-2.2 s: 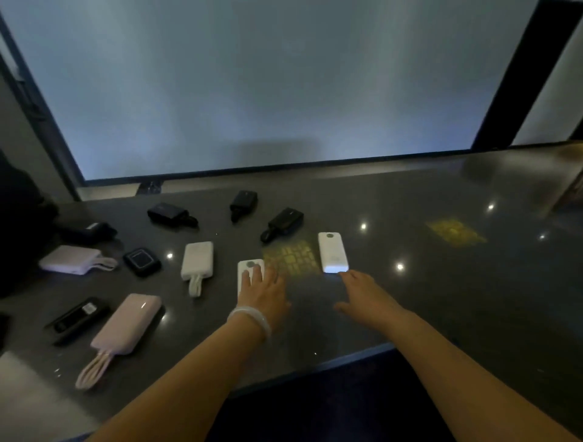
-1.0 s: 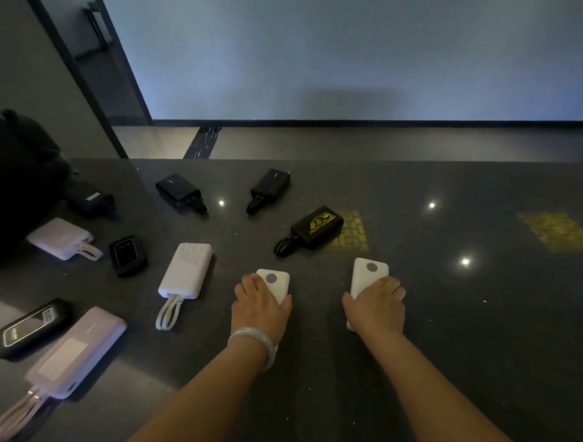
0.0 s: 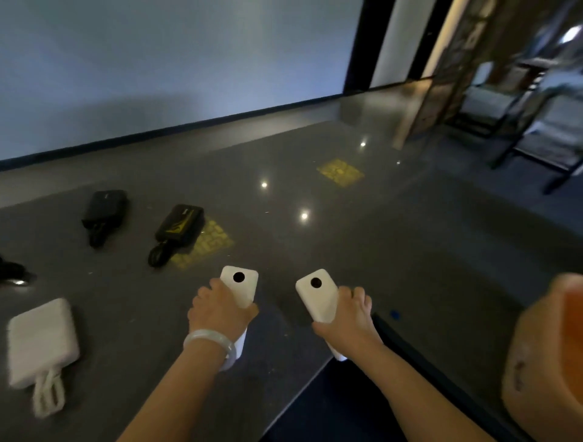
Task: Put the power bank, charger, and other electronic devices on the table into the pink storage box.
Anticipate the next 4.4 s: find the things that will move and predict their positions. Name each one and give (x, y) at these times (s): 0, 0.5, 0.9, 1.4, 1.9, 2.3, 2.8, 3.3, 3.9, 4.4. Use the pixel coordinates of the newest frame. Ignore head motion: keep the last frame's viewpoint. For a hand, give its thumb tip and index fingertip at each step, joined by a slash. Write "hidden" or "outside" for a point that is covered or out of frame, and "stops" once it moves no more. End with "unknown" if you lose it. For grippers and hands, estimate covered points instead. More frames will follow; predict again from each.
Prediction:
white power bank with round display: (327, 312) (524, 322) outside outside outside outside outside outside outside outside
white power bank with round display: (234, 310) (403, 311) outside outside (582, 331) (575, 328) (570, 326) (573, 327) stops
left hand: (256, 306)/(219, 292) (417, 311)/(381, 276) outside/(543, 294) outside/(551, 293) (581, 343)/(548, 294) (577, 340)/(545, 295) (576, 339)/(540, 294) (579, 340)/(542, 293) stops
right hand: (314, 321)/(335, 291) (490, 324)/(526, 289) outside outside (569, 419)/(563, 371) (554, 403)/(545, 364) (568, 420)/(546, 379) (565, 427)/(545, 386) (566, 439)/(540, 393) (558, 402)/(552, 381)

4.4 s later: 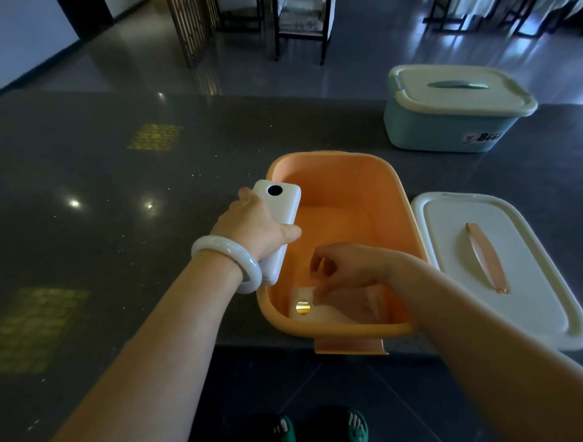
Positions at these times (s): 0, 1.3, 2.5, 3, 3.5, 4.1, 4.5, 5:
white power bank with round display: (271, 231) (325, 212) (331, 293) (339, 303) (340, 304) (342, 304) (347, 304) (347, 304)
left hand: (294, 230)/(255, 200) (313, 186)/(295, 176) (273, 210)/(260, 189) (273, 209)/(261, 188) (273, 209)/(260, 187) (274, 210)/(260, 189) (257, 213)/(237, 194) (39, 387)/outside
right hand: (312, 292)/(308, 271) (307, 239)/(315, 187) (327, 296)/(303, 265) (335, 305)/(307, 277) (335, 307)/(310, 283) (334, 307)/(309, 282) (310, 248)/(295, 230) (134, 291)/(92, 300)

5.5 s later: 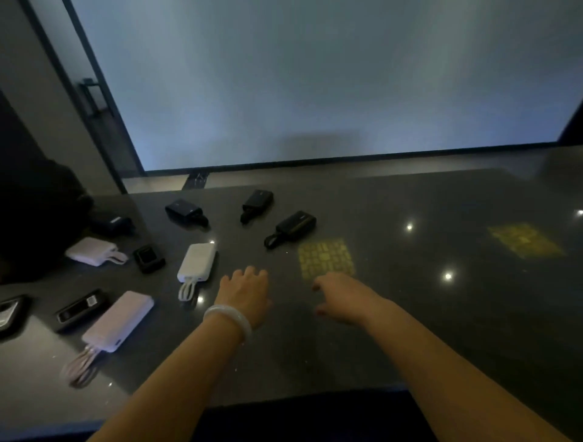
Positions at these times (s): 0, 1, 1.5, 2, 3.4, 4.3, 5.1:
black power bank with cable loop: (295, 226) (288, 216) (285, 213) (290, 227) outside outside outside
black power bank with cable loop: (258, 202) (258, 202) (258, 199) (260, 227) outside outside outside
left hand: (272, 298)/(265, 274) (254, 211)/(240, 198) (267, 204)/(243, 197) (269, 237)/(250, 226) outside outside outside
right hand: (314, 309)/(315, 287) (273, 219)/(307, 207) (277, 216)/(295, 200) (281, 234)/(298, 213) outside outside outside

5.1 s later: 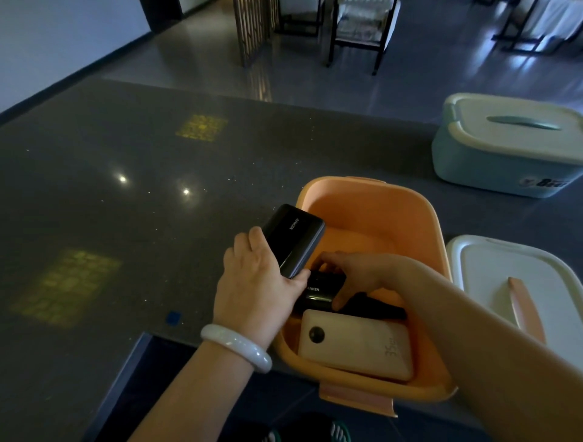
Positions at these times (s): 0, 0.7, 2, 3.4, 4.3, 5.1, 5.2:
black power bank with cable loop: (290, 242) (297, 227) (335, 253) (333, 284) stops
left hand: (313, 266)/(264, 220) (323, 251)/(276, 211) (300, 232)/(304, 227) (294, 228)/(287, 217) (294, 229)/(286, 218) (209, 255)/(188, 226) (156, 287)/(129, 256)
right hand: (333, 307)/(311, 267) (322, 237)/(304, 236) (349, 286)/(336, 246) (340, 286)/(327, 266) (340, 289)/(330, 273) (267, 224)/(248, 204) (222, 242)/(204, 224)

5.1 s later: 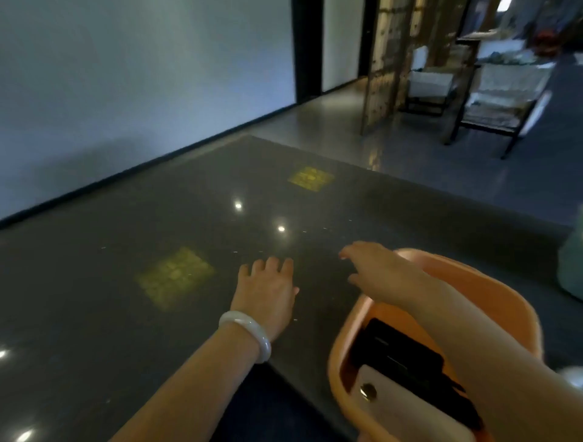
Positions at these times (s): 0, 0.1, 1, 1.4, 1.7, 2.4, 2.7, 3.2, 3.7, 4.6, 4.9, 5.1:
white power bank with built-in cables: hidden outside outside outside outside outside outside (140, 266) (364, 228) (424, 291) (414, 303) (409, 306)
large pink power bank with cables: hidden hidden outside outside outside outside outside (12, 317) (269, 241) (375, 265) stops
left hand: (298, 282)/(289, 256) (256, 292)/(246, 264) outside outside outside outside outside (68, 313)/(30, 299) (296, 252)/(267, 220) (398, 287)/(377, 243) (392, 286)/(375, 238) (392, 286)/(373, 241)
right hand: (349, 274)/(337, 252) (309, 276)/(300, 258) outside outside outside outside outside/(2, 355) (117, 287)/(154, 251) (346, 250)/(374, 212) (419, 321)/(423, 289) (402, 324)/(413, 295) (405, 333)/(408, 297)

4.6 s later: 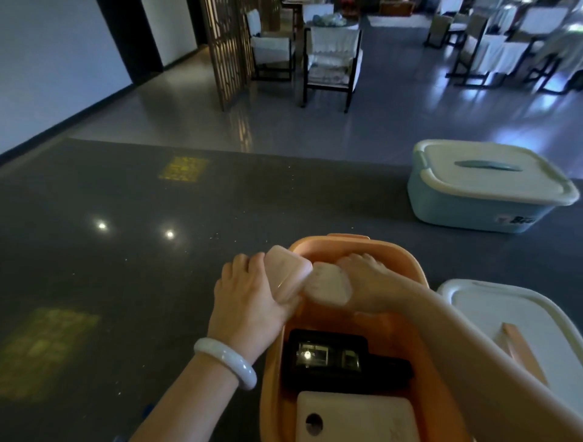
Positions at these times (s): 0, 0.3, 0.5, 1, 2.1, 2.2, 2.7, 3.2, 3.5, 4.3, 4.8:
white power bank with built-in cables: (332, 285) (326, 296) (323, 302) (322, 316) (334, 344) (334, 344) (334, 344) (334, 344) (334, 344) hidden hidden
large pink power bank with cables: (276, 283) (276, 280) (277, 281) (278, 281) (300, 272) (309, 270) (334, 291) (335, 261) (326, 293) (325, 307) (326, 310)
left hand: (308, 297)/(270, 250) (301, 293)/(266, 245) (301, 292)/(266, 248) (299, 294)/(264, 249) (307, 278)/(282, 241) (318, 279)/(292, 241) (315, 251)/(318, 248) (305, 251)/(297, 243) (291, 275)/(295, 270) (285, 276)/(283, 267) (284, 276)/(285, 272)
right hand: (336, 310)/(329, 273) (321, 316)/(322, 278) (327, 322)/(318, 282) (322, 315)/(311, 285) (318, 269)/(306, 273) (326, 265)/(313, 270) (341, 257)/(327, 255) (328, 290)/(336, 232) (331, 315)/(318, 266) (319, 311)/(311, 283) (317, 310)/(310, 283)

